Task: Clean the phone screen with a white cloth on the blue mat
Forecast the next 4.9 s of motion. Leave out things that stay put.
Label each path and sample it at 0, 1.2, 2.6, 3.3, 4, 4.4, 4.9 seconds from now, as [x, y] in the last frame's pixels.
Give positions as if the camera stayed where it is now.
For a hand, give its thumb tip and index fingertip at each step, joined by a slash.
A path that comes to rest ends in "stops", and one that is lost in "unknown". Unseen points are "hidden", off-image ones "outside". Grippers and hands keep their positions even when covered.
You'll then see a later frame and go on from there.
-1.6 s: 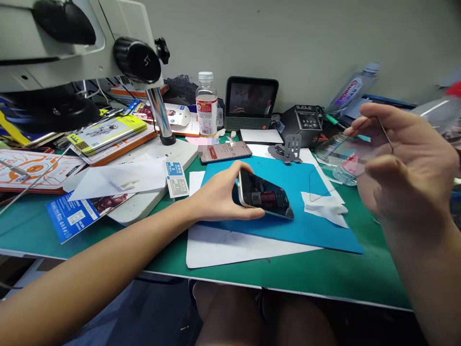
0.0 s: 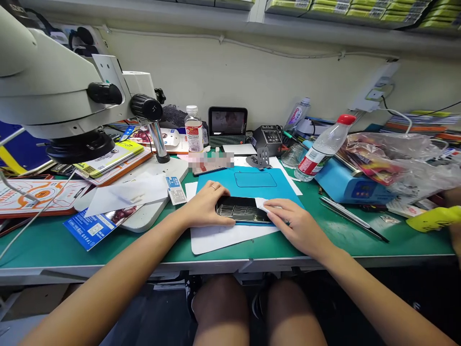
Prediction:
white cleaning cloth: [267, 206] [260, 205] [259, 207] [258, 211] [247, 201] [247, 198] [239, 202]
left hand: [236, 224]/[231, 201] [232, 222]/[226, 199] [232, 221]/[225, 199] [232, 221]/[225, 199] [233, 220]/[224, 200] [232, 208]/[226, 201] [221, 193]/[226, 200]
right hand: [271, 214]/[261, 211] [241, 238]/[248, 204] [238, 238]/[246, 206] [233, 237]/[243, 208] [224, 224]/[234, 197] [220, 216]/[234, 193] [214, 225]/[226, 195]

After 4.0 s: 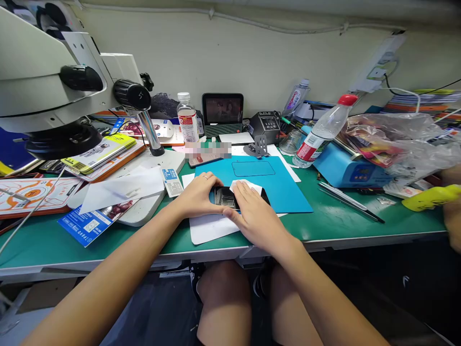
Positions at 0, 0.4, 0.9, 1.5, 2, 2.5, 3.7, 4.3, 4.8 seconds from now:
white cleaning cloth: [246, 189] [246, 187] [239, 191] [238, 196] [229, 201] [232, 203] [245, 190] [242, 188] [261, 188]
left hand: [232, 209]/[223, 190] [230, 197]/[224, 190] [219, 182]/[224, 190] [216, 177]/[223, 182] [209, 170]/[215, 179] [211, 171]/[216, 183] [215, 173]/[218, 181] stops
right hand: [223, 214]/[232, 186] [219, 206]/[232, 182] [213, 215]/[225, 185] [202, 226]/[223, 193] [195, 232]/[214, 199] [200, 239]/[217, 202] [221, 211]/[231, 186] [212, 208]/[230, 183] [236, 207]/[246, 184]

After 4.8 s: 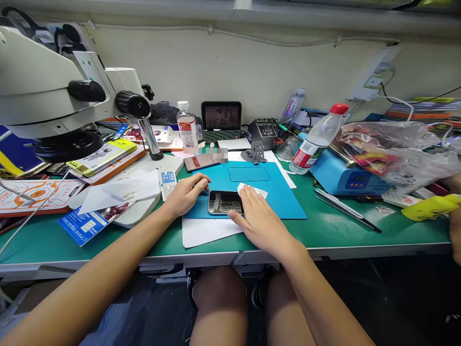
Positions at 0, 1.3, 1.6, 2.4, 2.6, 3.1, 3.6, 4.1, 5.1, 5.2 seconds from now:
white cleaning cloth: [252, 193] [259, 205] [257, 208] [245, 195] [224, 202] [221, 206] [222, 208] [220, 201] [240, 191] [243, 193]
left hand: [207, 179]/[211, 185] [223, 221]/[225, 187] [222, 219]/[223, 187] [200, 171]/[211, 176] [198, 169]/[209, 175] [199, 170]/[208, 181] [200, 170]/[205, 186] stops
right hand: [227, 211]/[239, 188] [229, 233]/[248, 202] [229, 237]/[246, 203] [214, 219]/[231, 192] [193, 234]/[212, 198] [189, 244]/[208, 203] [191, 241]/[210, 205] [191, 225]/[207, 198] [216, 213]/[227, 189] [219, 220]/[232, 192]

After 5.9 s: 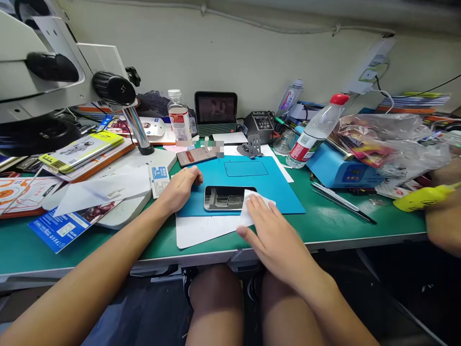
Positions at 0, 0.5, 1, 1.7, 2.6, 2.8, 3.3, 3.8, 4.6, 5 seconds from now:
white cleaning cloth: [257, 206] [261, 198] [255, 193] [252, 198] [210, 188] [219, 203] [220, 201] [224, 200] [220, 201] [216, 201]
left hand: [196, 167]/[201, 185] [197, 168]/[201, 186] [214, 192]/[211, 185] [208, 190]/[212, 186] [197, 172]/[206, 175] [197, 171]/[206, 176] stops
right hand: [236, 226]/[245, 197] [236, 218]/[249, 194] [231, 207]/[244, 187] [224, 218]/[241, 191] [180, 211]/[201, 181] [184, 244]/[206, 201] [188, 242]/[207, 200] [196, 238]/[210, 199] [187, 238]/[206, 198] [182, 238]/[203, 200]

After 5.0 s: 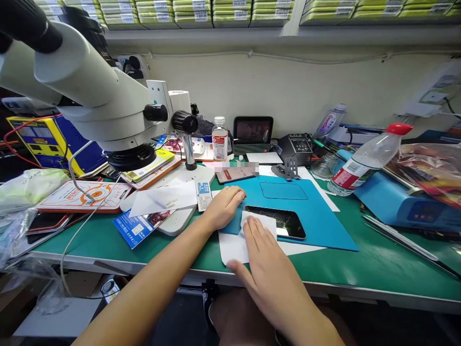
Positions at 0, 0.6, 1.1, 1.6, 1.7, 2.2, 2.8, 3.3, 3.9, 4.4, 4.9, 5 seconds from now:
white cleaning cloth: [258, 225] [262, 227] [283, 224] [303, 232] [300, 221] [299, 222] [301, 240] [301, 239] [289, 231] [285, 229] [268, 221] [261, 218]
left hand: [242, 191]/[246, 201] [243, 190]/[245, 202] [245, 194]/[246, 204] [260, 219]/[252, 209] [263, 227]/[255, 208] [264, 241]/[259, 209] [265, 238]/[257, 204] [265, 223]/[258, 207] [253, 204]/[257, 206] [253, 203]/[257, 207] [247, 195]/[249, 201] [246, 194]/[248, 202]
right hand: [226, 257]/[243, 221] [239, 268]/[246, 226] [263, 248]/[269, 218] [274, 249]/[288, 221] [273, 233]/[285, 212] [273, 239]/[285, 213] [278, 261]/[282, 229] [273, 266]/[280, 230] [263, 254]/[271, 221] [258, 251]/[267, 219] [241, 248]/[251, 214] [236, 238]/[247, 207]

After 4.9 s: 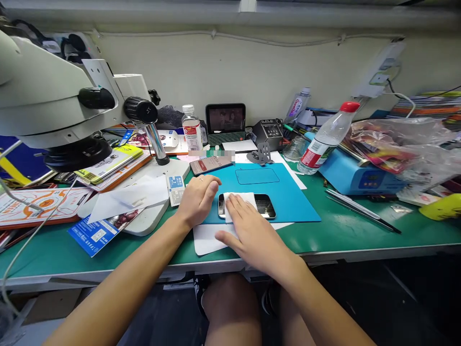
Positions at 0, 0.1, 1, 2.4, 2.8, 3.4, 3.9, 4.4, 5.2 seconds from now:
white cleaning cloth: [240, 205] [234, 202] [224, 200] [228, 200] [257, 197] [264, 196] [259, 196] [265, 209] [259, 201]
left hand: [215, 181]/[221, 187] [214, 180]/[220, 189] [207, 179]/[216, 193] [206, 176]/[214, 190] [205, 174]/[214, 189] [206, 176]/[215, 191] [207, 176]/[215, 191] [205, 176]/[214, 191] [226, 192]/[224, 194]
right hand: [213, 234]/[225, 200] [208, 225]/[221, 194] [194, 235]/[211, 198] [194, 240]/[216, 195] [232, 220]/[244, 187] [240, 217]/[251, 191] [238, 224]/[247, 193] [250, 240]/[256, 209] [239, 231]/[250, 201]

